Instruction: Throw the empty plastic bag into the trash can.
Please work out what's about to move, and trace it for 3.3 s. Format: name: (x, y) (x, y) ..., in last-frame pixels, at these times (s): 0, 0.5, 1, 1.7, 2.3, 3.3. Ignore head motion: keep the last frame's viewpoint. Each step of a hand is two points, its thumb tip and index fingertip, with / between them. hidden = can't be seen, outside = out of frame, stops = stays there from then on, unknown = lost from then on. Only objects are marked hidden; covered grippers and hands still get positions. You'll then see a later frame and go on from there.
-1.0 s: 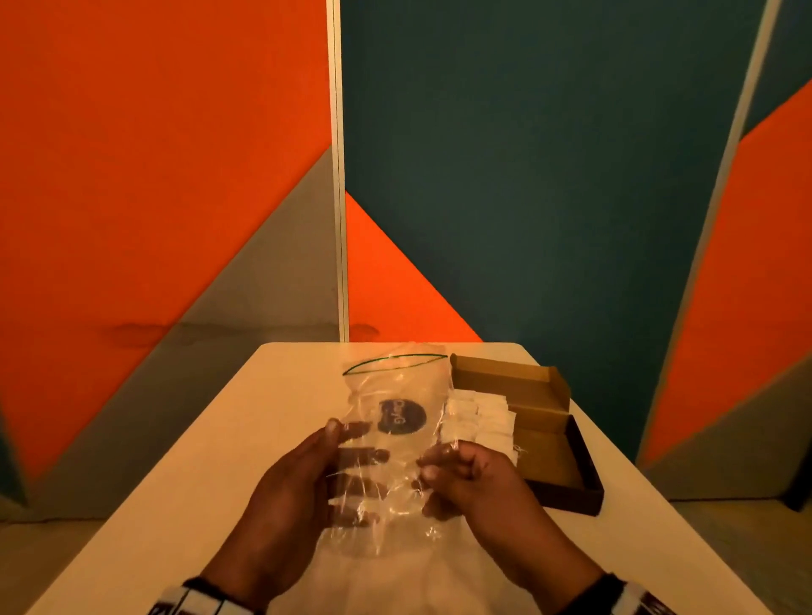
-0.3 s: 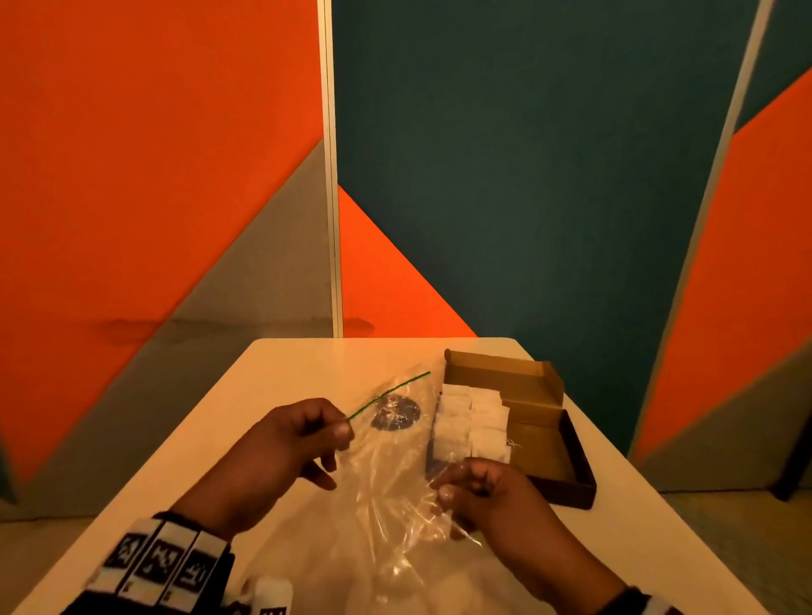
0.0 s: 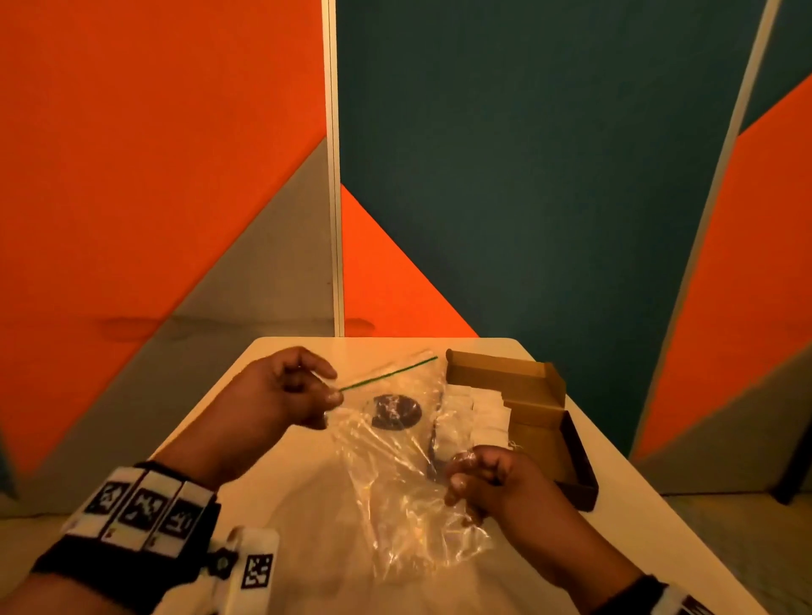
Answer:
clear plastic zip bag with green seal: (402, 463) (410, 456) (404, 494) (400, 475) (407, 499) (397, 489)
left hand: (338, 397)/(334, 382) (368, 447)/(383, 441) (352, 437)/(368, 467) (399, 462)/(385, 445) (380, 473)/(396, 484) (357, 508)/(390, 484)
right hand: (454, 477)/(441, 475) (454, 453)/(442, 442) (470, 476)/(447, 480) (410, 466)/(406, 458) (459, 494)/(426, 502) (410, 490)/(392, 467)

